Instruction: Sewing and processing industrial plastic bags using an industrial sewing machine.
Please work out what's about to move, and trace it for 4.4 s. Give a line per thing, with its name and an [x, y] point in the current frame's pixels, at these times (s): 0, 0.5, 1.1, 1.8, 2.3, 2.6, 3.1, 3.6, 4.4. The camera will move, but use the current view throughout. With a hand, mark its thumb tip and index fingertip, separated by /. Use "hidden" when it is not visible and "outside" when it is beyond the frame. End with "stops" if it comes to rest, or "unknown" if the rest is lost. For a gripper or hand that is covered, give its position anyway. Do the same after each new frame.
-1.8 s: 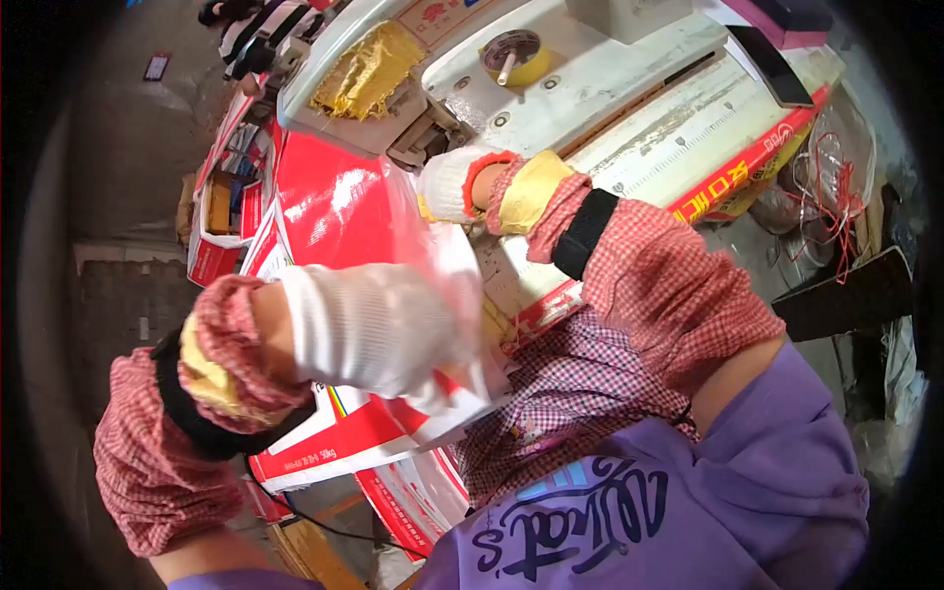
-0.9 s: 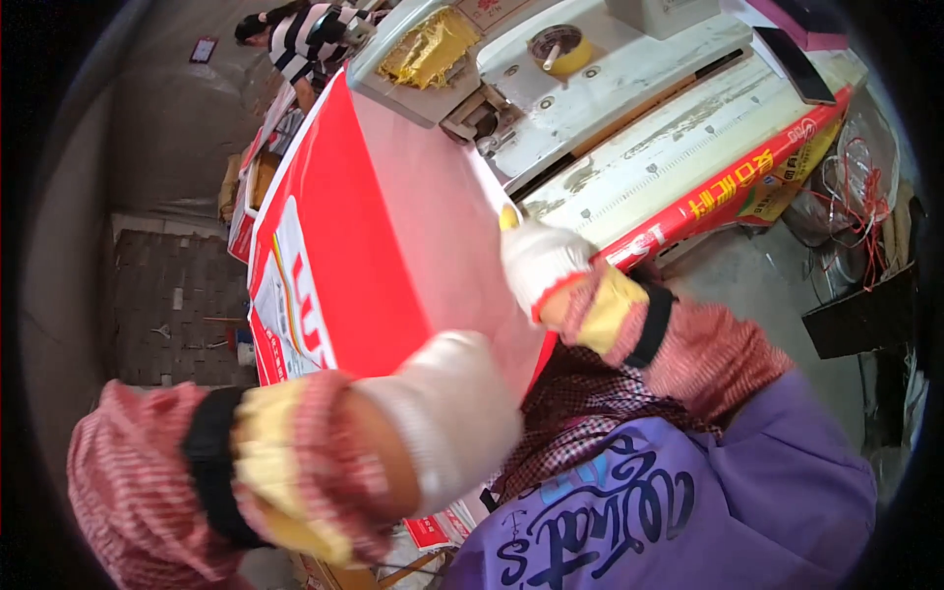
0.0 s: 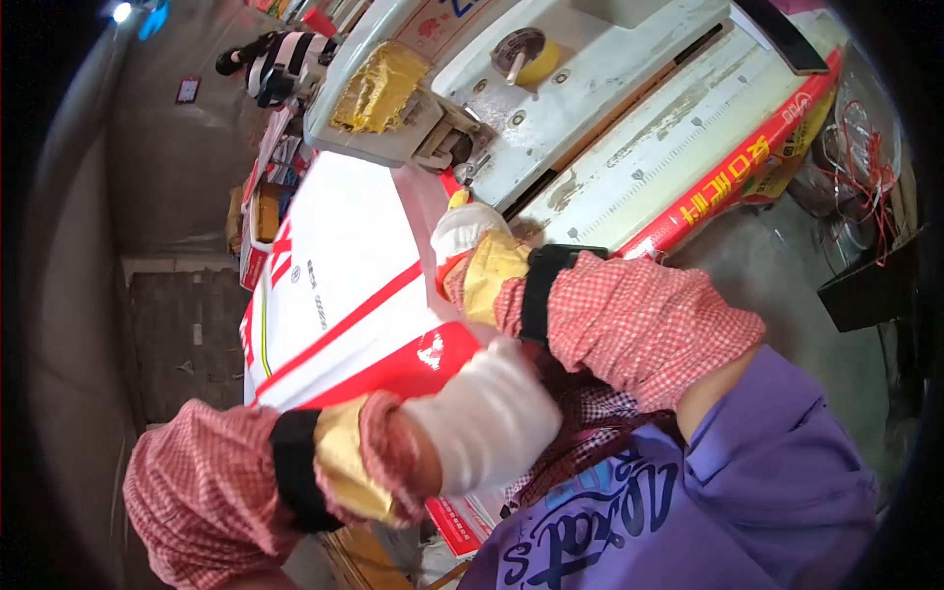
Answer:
red and white LUXI bag with clear liner: [332, 288] [344, 265] [319, 306] [232, 297] [284, 438] [341, 427] [331, 548] [438, 550] [449, 505]
left hand: [507, 441]/[494, 433] [535, 400]/[540, 389] [518, 409]/[512, 404] [350, 312]/[360, 311] [273, 480]/[247, 477] [379, 513]/[387, 492] outside/[460, 583] [604, 568]/[603, 567] [600, 549]/[601, 550]
right hand: [463, 237]/[462, 210] [529, 218]/[530, 223] [444, 279]/[443, 267] [430, 234]/[411, 204] [390, 524]/[402, 515] [482, 520]/[483, 504] [389, 331]/[407, 339] [457, 427]/[471, 422] [491, 395]/[504, 403]

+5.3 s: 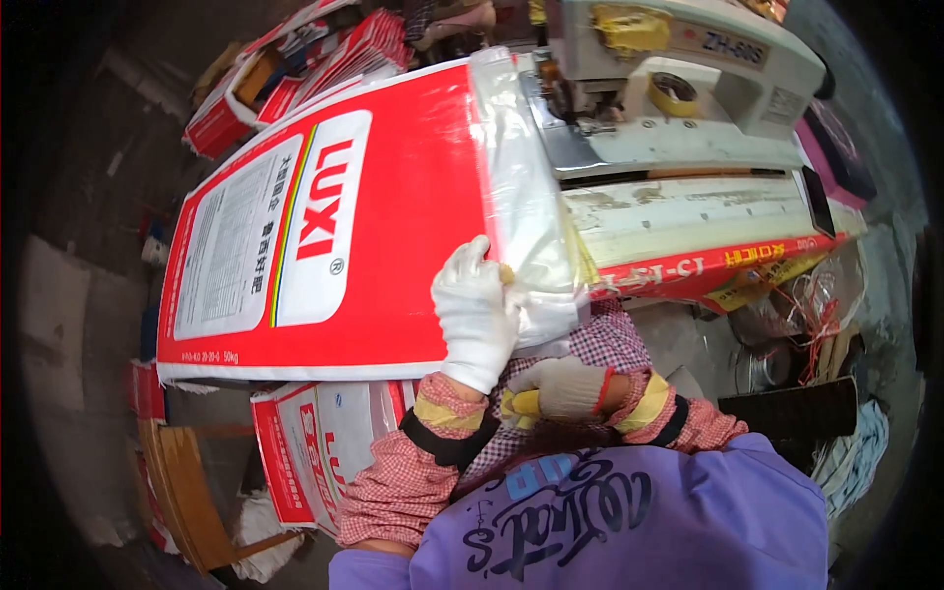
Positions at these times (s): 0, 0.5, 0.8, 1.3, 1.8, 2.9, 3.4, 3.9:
red and white LUXI bag with clear liner: [302, 221] [305, 218] [301, 222] [299, 241] [293, 271] [297, 279] [314, 303] [297, 272]
left hand: [516, 289]/[496, 270] [492, 264]/[481, 258] [436, 235]/[437, 247] [346, 341]/[334, 339] [370, 510]/[358, 497] [349, 466]/[358, 442] [455, 161]/[462, 152] [429, 14]/[427, 9]
right hand: [512, 401]/[511, 408] [519, 261]/[522, 252] [491, 268]/[503, 264] [429, 410]/[428, 409] [466, 186]/[474, 163] [402, 163]/[406, 138] [387, 243]/[392, 226] [346, 323]/[343, 300]

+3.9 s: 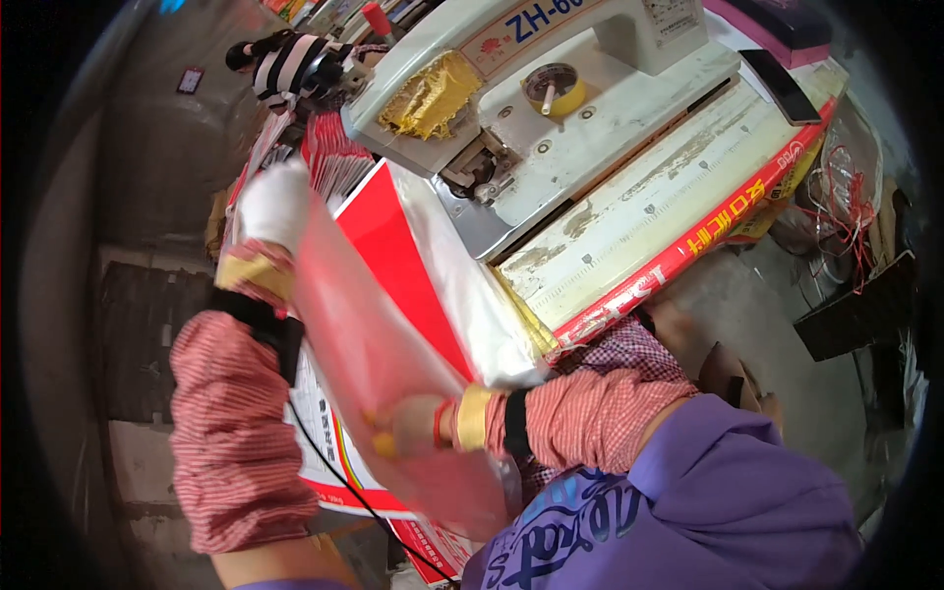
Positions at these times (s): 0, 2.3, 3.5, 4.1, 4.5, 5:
red and white LUXI bag with clear liner: [354, 391] [441, 384] [379, 225] [358, 282] [350, 291] [322, 271]
left hand: [303, 186]/[300, 179] [442, 190]/[444, 179] [540, 308]/[562, 263] [368, 486]/[349, 465] [491, 488]/[491, 474] [308, 427]/[297, 418]
right hand: [384, 439]/[380, 418] [610, 383]/[626, 365] [498, 235]/[494, 226] [502, 249]/[498, 239] [533, 310]/[533, 287] [490, 248]/[496, 225]

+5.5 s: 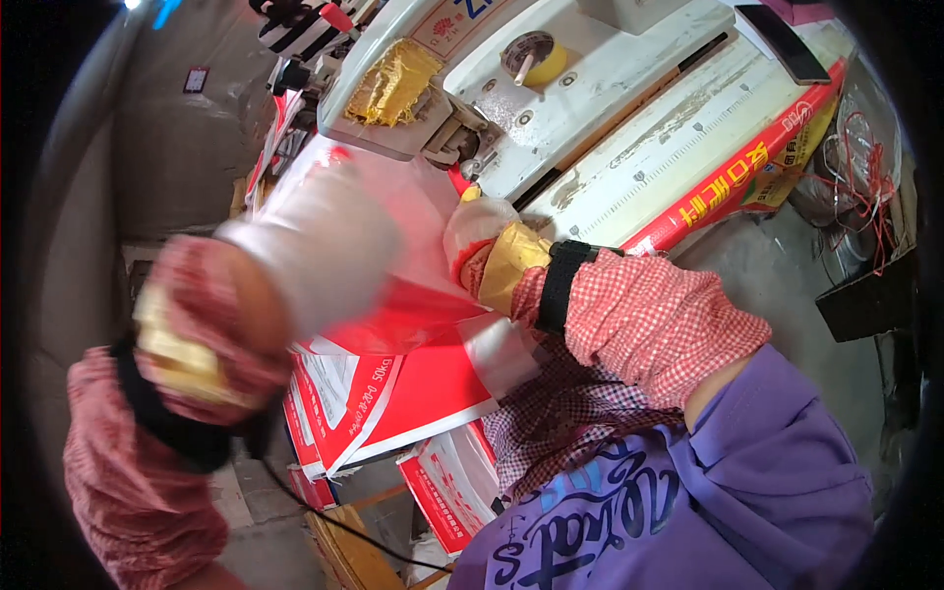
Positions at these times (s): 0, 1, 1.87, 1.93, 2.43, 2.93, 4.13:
red and white LUXI bag with clear liner: [369, 273] [321, 268] [255, 250] [267, 236] [217, 276] [205, 451] [395, 555]
left hand: [341, 292]/[330, 275] [490, 363]/[502, 352] [487, 310]/[486, 307] [476, 278]/[477, 276] [387, 302]/[386, 301] [188, 424]/[166, 420] [547, 560]/[550, 555]
right hand: [478, 247]/[462, 251] [432, 246]/[434, 238] [465, 239]/[471, 232] [463, 233]/[468, 226] [432, 250]/[415, 205] [342, 455]/[348, 451] [450, 407]/[461, 401]

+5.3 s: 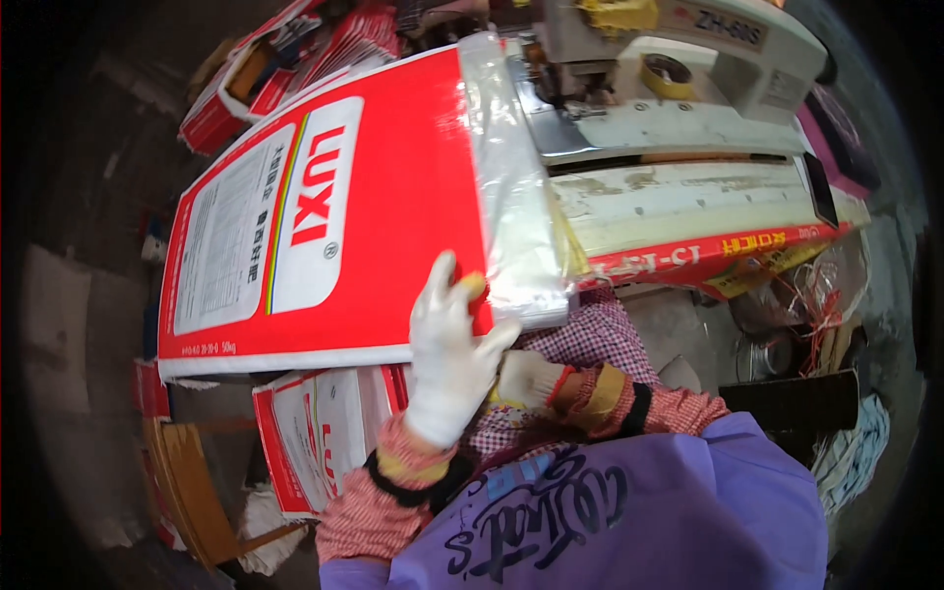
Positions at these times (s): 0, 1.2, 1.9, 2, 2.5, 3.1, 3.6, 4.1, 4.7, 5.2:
red and white LUXI bag with clear liner: [302, 206] [300, 185] [314, 194] [308, 217] [321, 268] [302, 217] [396, 243] [365, 262] [455, 275] [453, 278]
left hand: [494, 317]/[474, 289] [309, 223]/[303, 224] [352, 300]/[343, 282] [358, 209]/[344, 192] [431, 121]/[437, 114] outside outside outside [499, 88]/[508, 79] [511, 100]/[510, 102]
right hand: [478, 390]/[472, 381] [441, 368]/[434, 353] [393, 125]/[413, 101] [378, 124]/[411, 104] [371, 189]/[357, 163] [408, 395]/[404, 385] [614, 219]/[643, 164] [526, 234]/[525, 218] [638, 336]/[624, 324] [629, 361]/[630, 358]

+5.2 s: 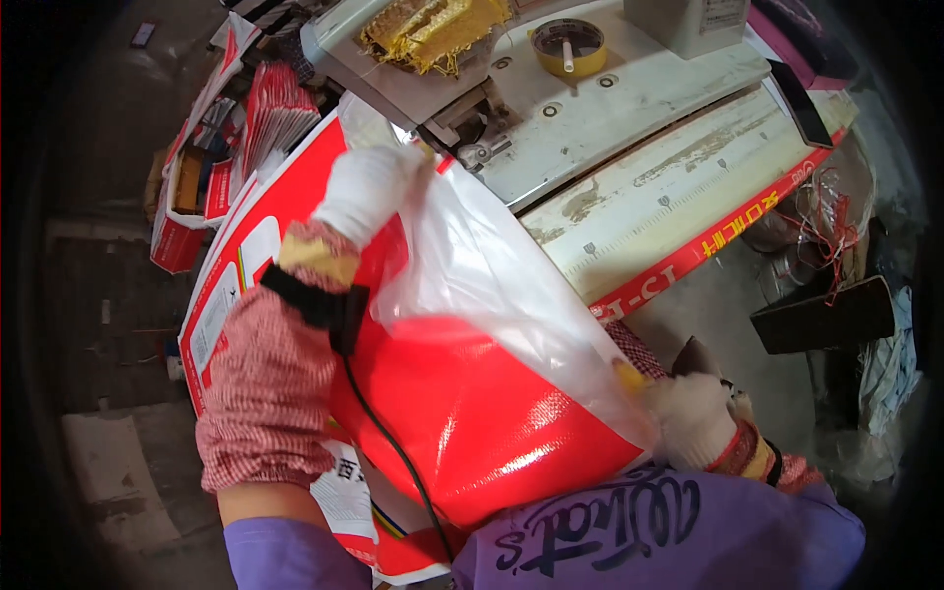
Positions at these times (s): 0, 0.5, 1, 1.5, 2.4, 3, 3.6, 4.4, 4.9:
red and white LUXI bag with clear liner: [420, 398] [337, 285] [323, 331] [262, 348] [250, 296] [300, 302] [333, 324] [203, 215] [232, 369]
left hand: [409, 162]/[411, 159] [299, 108]/[300, 88] [440, 350]/[422, 346] [566, 505]/[555, 508] [475, 485]/[478, 468] [575, 472]/[571, 461] [546, 504]/[548, 471] [159, 408]/[156, 398] [193, 486]/[188, 459]
right hand: [623, 407]/[628, 394] [436, 210]/[437, 193] [451, 206]/[449, 194] [474, 286]/[484, 277] [422, 271]/[429, 256] [473, 322]/[451, 338] [475, 231]/[477, 218] [377, 215]/[364, 157] [333, 480]/[341, 476]

